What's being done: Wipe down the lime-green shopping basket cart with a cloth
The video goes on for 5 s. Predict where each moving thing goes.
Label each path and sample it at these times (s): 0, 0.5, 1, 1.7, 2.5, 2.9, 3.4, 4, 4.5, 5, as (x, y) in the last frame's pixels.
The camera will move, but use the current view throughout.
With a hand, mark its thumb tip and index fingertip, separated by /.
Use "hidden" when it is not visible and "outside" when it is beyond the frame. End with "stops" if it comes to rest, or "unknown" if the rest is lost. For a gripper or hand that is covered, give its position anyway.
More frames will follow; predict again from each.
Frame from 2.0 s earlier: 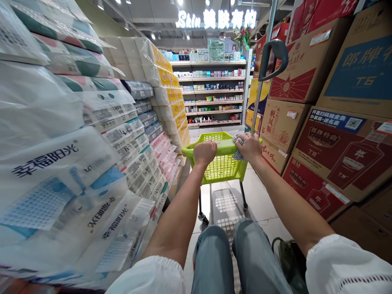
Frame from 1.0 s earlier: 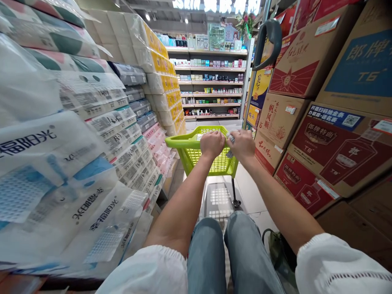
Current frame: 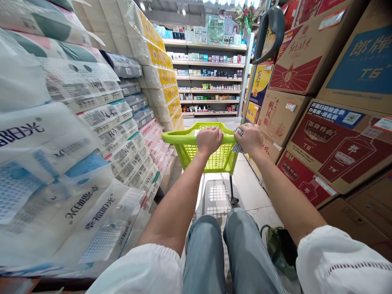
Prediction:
lime-green shopping basket cart: (209, 152) (210, 151) (211, 149) (211, 149) (212, 149) (216, 148) (221, 148) (225, 148) (228, 149) (231, 148)
grey-and-white striped cloth: (238, 140) (240, 142) (240, 144) (237, 144) (238, 144) (227, 147) (221, 147) (221, 149) (212, 145) (213, 134)
left hand: (221, 131)/(221, 131) (219, 130)/(220, 131) (234, 132)/(230, 139) (230, 134)/(227, 143) (227, 134)/(224, 144) (216, 134)/(213, 143) (216, 134)/(213, 139) (213, 134)/(207, 142) (206, 135)/(202, 144) (207, 129)/(207, 128)
right hand: (238, 131)/(238, 130) (238, 132)/(238, 132) (241, 135)/(236, 132) (239, 134)/(234, 132) (239, 132)/(236, 132) (229, 135)/(227, 133) (220, 142)/(219, 134) (222, 151)/(222, 143) (210, 149)/(211, 143) (213, 137)/(212, 129)

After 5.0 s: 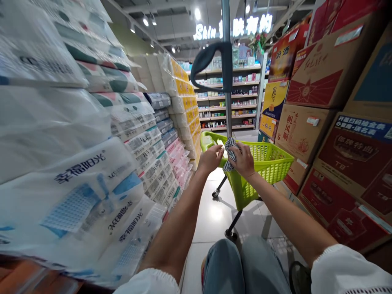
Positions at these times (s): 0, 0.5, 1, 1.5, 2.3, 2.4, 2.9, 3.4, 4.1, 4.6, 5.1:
lime-green shopping basket cart: (248, 167) (249, 166) (249, 166) (247, 165) (246, 164) (246, 164) (246, 165) (245, 163) (245, 165) (243, 164) (240, 165)
grey-and-white striped cloth: (230, 154) (227, 137) (224, 115) (225, 136) (224, 151) (224, 154) (225, 163) (228, 163) (224, 166) (224, 168) (212, 164)
left hand: (223, 149)/(224, 148) (220, 122)/(226, 125) (220, 123)/(225, 125) (222, 131)/(226, 131) (219, 147)/(223, 149) (219, 147)/(224, 146) (221, 157)/(222, 157) (223, 156)/(221, 159) (218, 156)/(218, 158) (211, 159)/(208, 153) (209, 165)/(213, 163)
right hand: (229, 157)/(228, 149) (226, 135)/(225, 129) (220, 110)/(221, 106) (224, 130)/(224, 126) (223, 144)/(224, 140) (223, 150)/(224, 146) (224, 159)/(225, 156) (228, 159)/(229, 153) (224, 161)/(225, 153) (226, 167)/(225, 158) (213, 170)/(210, 162)

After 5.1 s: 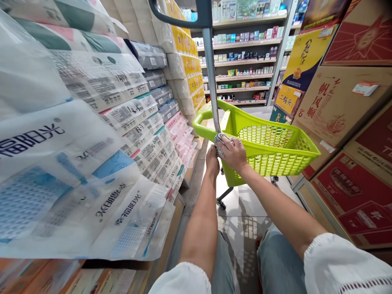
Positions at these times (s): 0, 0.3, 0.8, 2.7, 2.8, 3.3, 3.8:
lime-green shopping basket cart: (254, 147) (252, 147) (252, 147) hidden (248, 145) stops
grey-and-white striped cloth: (219, 144) (223, 156) (220, 144) (224, 161) (221, 154) (225, 170) (224, 168)
right hand: (220, 151)/(217, 142) (222, 163)/(220, 154) (223, 147)/(220, 138) (226, 165)/(221, 158) (225, 159)/(220, 152) (225, 174)/(222, 170) (225, 172)/(221, 167)

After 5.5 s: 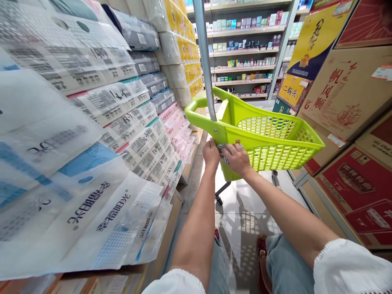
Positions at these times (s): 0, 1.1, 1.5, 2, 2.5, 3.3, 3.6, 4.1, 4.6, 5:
grey-and-white striped cloth: (224, 154) (255, 139) (247, 139) (242, 136) (243, 144) (238, 145) (233, 154) (235, 151) (240, 154) (239, 152)
right hand: (225, 157)/(222, 151) (256, 137)/(260, 129) (248, 141)/(250, 130) (242, 139)/(244, 129) (246, 148)/(244, 140) (237, 145)/(234, 140) (235, 154)/(232, 149) (238, 154)/(236, 148) (240, 156)/(240, 149) (238, 153)/(239, 145)

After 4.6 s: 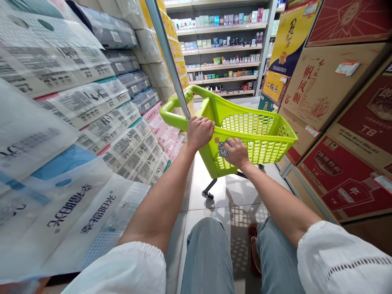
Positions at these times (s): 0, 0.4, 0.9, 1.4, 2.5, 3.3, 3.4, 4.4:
lime-green shopping basket cart: (236, 136) (235, 136) (235, 136) (233, 135) (229, 132) (227, 132) (227, 132) (223, 132)
grey-and-white striped cloth: (224, 149) (222, 147) (228, 139) (230, 142) (224, 159) (220, 155) (221, 155) (221, 164)
left hand: (215, 123)/(213, 130) (212, 124)/(209, 131) (213, 126)/(212, 130) (219, 160)/(221, 160) (219, 159)/(220, 159) (216, 158)/(217, 160) (216, 158)/(217, 159) (212, 156)/(213, 158)
right hand: (224, 152)/(224, 145) (221, 148)/(222, 141) (228, 139)/(230, 130) (231, 146)/(232, 136) (227, 162)/(223, 157) (224, 157)/(219, 152) (224, 160)/(220, 155) (225, 166)/(220, 163)

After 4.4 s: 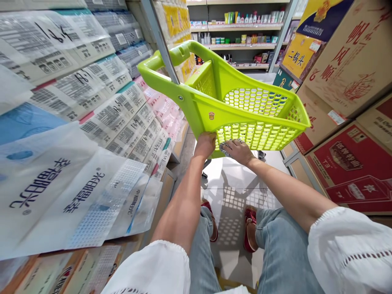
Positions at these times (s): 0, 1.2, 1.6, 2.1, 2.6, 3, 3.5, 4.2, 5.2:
grey-and-white striped cloth: (225, 147) (235, 147) (236, 124) (231, 145) (234, 129) (232, 142) (238, 122) (239, 131) (246, 117)
left hand: (215, 137)/(217, 139) (230, 132)/(229, 135) (229, 132)/(228, 137) (229, 132)/(227, 135) (228, 132)/(226, 136) (225, 133)/(223, 134) (231, 128)/(230, 129) (234, 127)/(232, 129) (234, 127)/(231, 129)
right hand: (229, 149)/(224, 146) (237, 148)/(232, 145) (240, 127)/(236, 120) (234, 147)/(229, 144) (239, 133)/(234, 126) (237, 145)/(231, 141) (243, 126)/(239, 119) (245, 133)/(240, 128) (250, 121)/(246, 114)

